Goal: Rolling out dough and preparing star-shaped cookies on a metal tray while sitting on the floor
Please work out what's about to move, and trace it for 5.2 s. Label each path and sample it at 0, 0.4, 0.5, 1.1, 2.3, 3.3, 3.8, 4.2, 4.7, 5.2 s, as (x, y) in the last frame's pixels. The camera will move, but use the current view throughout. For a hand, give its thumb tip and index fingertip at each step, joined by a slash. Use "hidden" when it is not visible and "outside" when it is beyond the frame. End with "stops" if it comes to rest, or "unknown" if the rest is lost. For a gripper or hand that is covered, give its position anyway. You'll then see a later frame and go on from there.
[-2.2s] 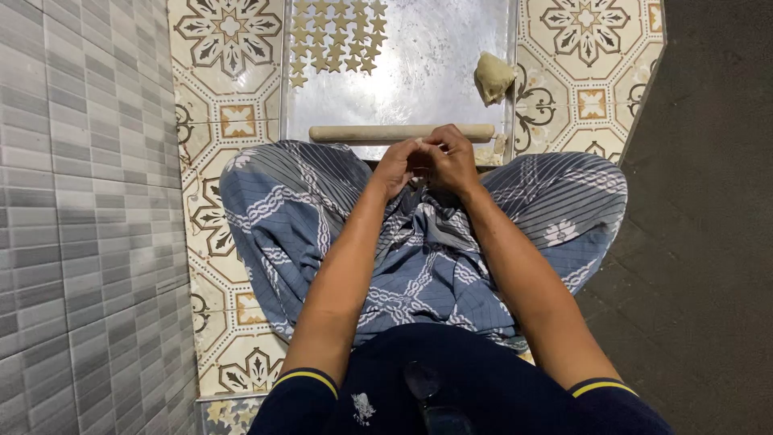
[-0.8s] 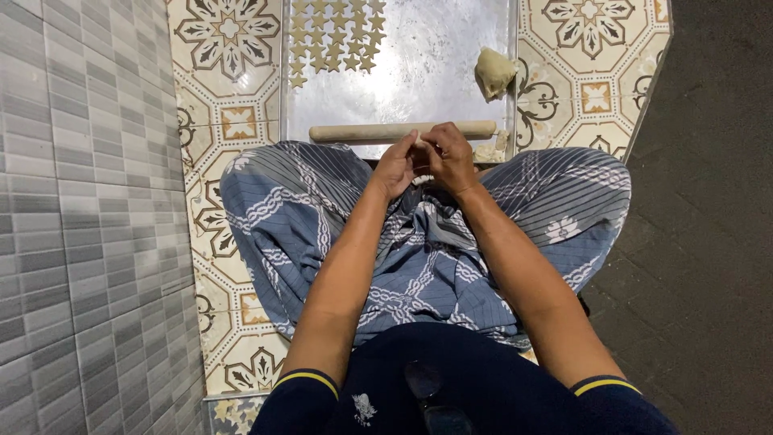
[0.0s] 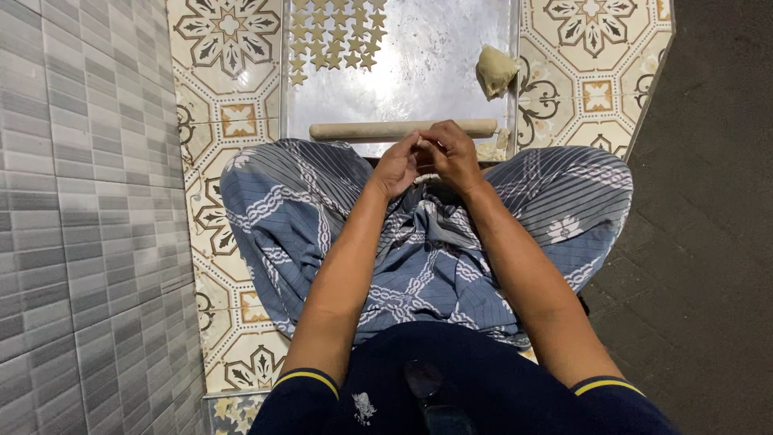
small piece of dough: (422, 143) (420, 146) (419, 146) (419, 139) (441, 135) (422, 189) hidden hidden hidden (415, 162)
left hand: (419, 133)/(431, 138) (419, 143)/(429, 147) (419, 145)/(429, 149) (411, 126)/(431, 131) (447, 133)/(446, 119) (401, 182)/(396, 117) (436, 192)/(430, 102) (449, 167)/(454, 72) (427, 144)/(404, 74) (393, 129)/(389, 64)
right hand: (418, 141)/(418, 136) (418, 144)/(420, 139) (419, 143)/(422, 141) (424, 138)/(421, 133) (456, 88)/(446, 85) (429, 171)/(425, 102) (449, 136)/(434, 82) (471, 111)/(455, 65) (439, 140)/(427, 79) (440, 186)/(416, 110)

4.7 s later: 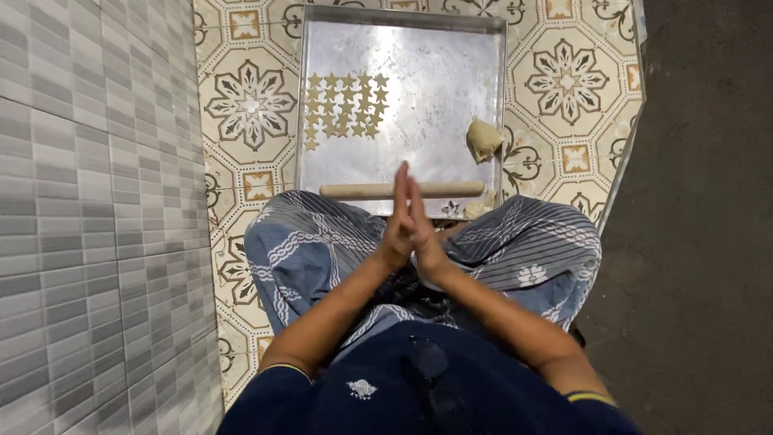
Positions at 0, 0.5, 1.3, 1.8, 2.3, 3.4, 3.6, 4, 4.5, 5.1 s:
small piece of dough: hidden (405, 248) (422, 261) hidden hidden hidden hidden hidden hidden hidden
left hand: (416, 232)/(398, 164) (385, 222)/(384, 159) (413, 242)/(412, 167) (431, 272)/(426, 184) (409, 242)/(398, 165) (374, 203)/(405, 162) (378, 209)/(396, 164) (385, 231)/(395, 175) (397, 227)/(407, 165) (413, 249)/(419, 187)
right hand: (427, 228)/(418, 168) (426, 276)/(408, 199) (443, 255)/(434, 175) (466, 227)/(455, 146) (426, 271)/(418, 193) (417, 238)/(421, 167) (409, 246)/(408, 177) (423, 233)/(425, 170) (440, 216)/(447, 151) (416, 243)/(447, 181)

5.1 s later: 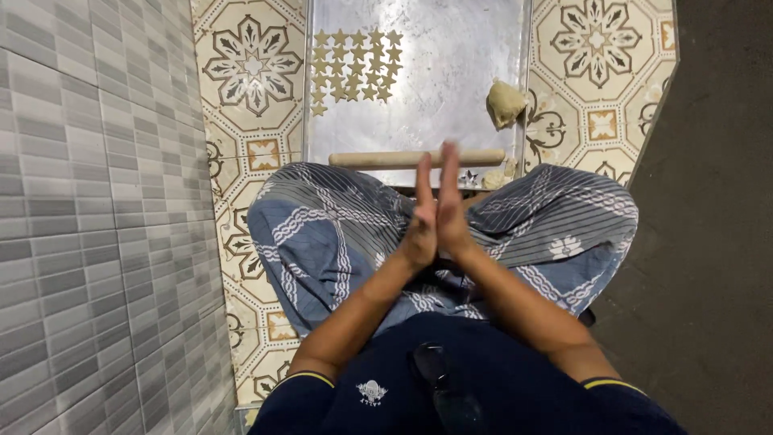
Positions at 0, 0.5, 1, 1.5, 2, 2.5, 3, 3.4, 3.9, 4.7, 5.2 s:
wooden rolling pin: (415, 160) (415, 160) (415, 160) (415, 160) (415, 160) (411, 152) (412, 153) (412, 152) (410, 150) (409, 148) (408, 141)
small piece of dough: hidden hidden hidden (417, 185) (416, 166) (415, 151) (414, 139) (413, 140) hidden hidden hidden
left hand: (420, 213)/(425, 151) (421, 212)/(417, 172) (403, 214)/(419, 174) (413, 162)/(419, 159) (408, 140)/(412, 131) (411, 142)/(415, 135) (412, 145)/(417, 133) (411, 147)/(415, 134) (404, 134)/(399, 127) (402, 158)/(393, 149) (407, 149)/(393, 141)
right hand: (422, 209)/(454, 144) (446, 203)/(446, 154) (453, 188)/(450, 137) (457, 114)/(470, 82) (445, 117)/(452, 109) (421, 162)/(425, 145) (427, 166)/(424, 147) (427, 167)/(426, 149) (427, 163)/(426, 146) (421, 159)/(422, 142) (425, 130)/(434, 116)

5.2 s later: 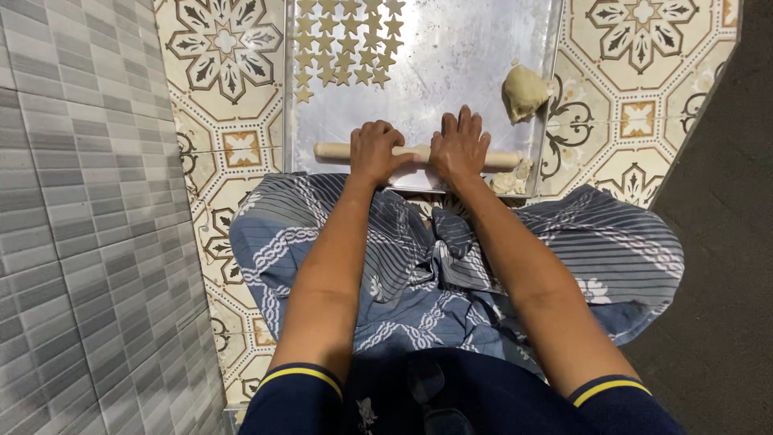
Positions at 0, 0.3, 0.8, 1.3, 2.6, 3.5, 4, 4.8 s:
wooden rolling pin: (417, 155) (418, 147) (420, 125) (418, 121) (419, 144) (421, 130) (425, 149) (421, 145)
left hand: (415, 158)/(400, 147) (398, 123)/(391, 123) (394, 102)/(383, 75) (393, 96)/(384, 71) (397, 120)/(382, 104) (400, 115)/(387, 88) (415, 139)/(389, 115) (429, 156)/(396, 101)
right hand: (436, 135)/(447, 117) (438, 126)/(447, 105) (437, 100)/(452, 76) (439, 94)/(452, 67) (440, 124)/(448, 99) (447, 111)/(448, 87) (450, 131)/(455, 109) (445, 125)/(456, 100)

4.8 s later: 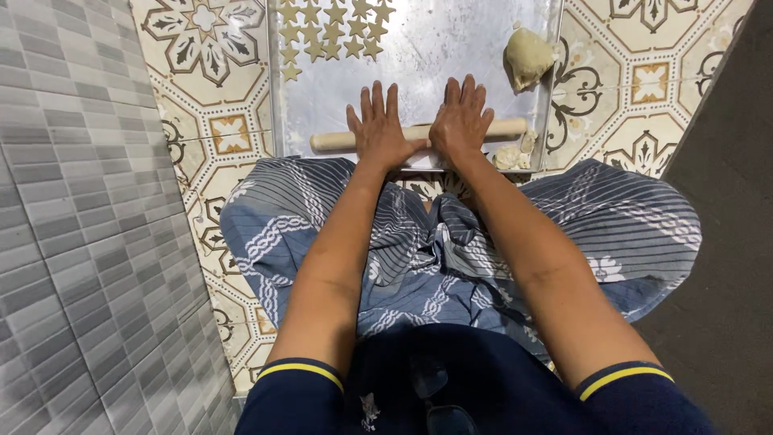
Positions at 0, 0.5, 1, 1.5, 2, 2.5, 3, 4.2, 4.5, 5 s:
wooden rolling pin: (418, 134) (413, 127) (418, 105) (440, 108) (446, 91) (441, 92) (418, 125) (404, 111) (405, 103) (403, 93)
small piece of dough: (421, 125) (421, 125) (421, 125) (416, 141) (416, 122) (409, 122) (409, 113) stops
left hand: (427, 144)/(390, 86) (420, 149)/(399, 83) (415, 142)/(398, 98) (417, 146)/(402, 137) (413, 135)/(413, 128) (409, 144)/(399, 120) (370, 121)/(373, 112) (375, 85)/(356, 56) (374, 73)/(357, 41) (375, 54)/(360, 23)
right hand: (443, 111)/(454, 83) (442, 92)/(454, 64) (448, 84)/(451, 66) (462, 114)/(465, 101) (464, 129)/(481, 108) (456, 126)/(475, 106) (444, 139)/(445, 116) (428, 79)/(440, 55) (430, 65)/(439, 39) (431, 47)/(437, 27)

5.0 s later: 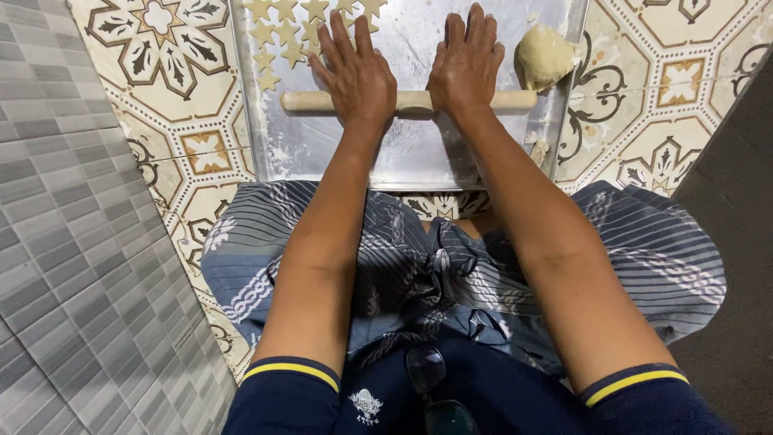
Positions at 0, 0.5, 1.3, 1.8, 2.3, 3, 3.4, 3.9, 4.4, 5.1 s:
wooden rolling pin: (409, 101) (411, 116) (411, 113) (409, 98) (412, 106) (412, 122) (412, 108) (413, 94) (462, 70) (461, 87)
small piece of dough: (414, 112) (414, 112) (414, 112) (414, 112) (414, 112) (414, 112) (414, 112) (414, 112) (423, 100) (420, 102)
left hand: (376, 55)/(359, 19) (428, 130)/(384, 65) (423, 135)/(381, 68) (420, 140)/(391, 58) (406, 144)/(391, 86) (414, 149)/(387, 99) (414, 119)/(382, 78) (408, 122)/(381, 72) (419, 125)/(401, 107) (426, 129)/(419, 126)
right hand: (443, 48)/(451, 24) (441, 78)/(454, 49) (448, 77)/(462, 48) (446, 34)/(459, 12) (448, 55)/(459, 33) (446, 94)/(455, 72) (451, 68)/(461, 48) (448, 54)/(452, 37) (487, 106)/(502, 75) (480, 131)/(507, 107)

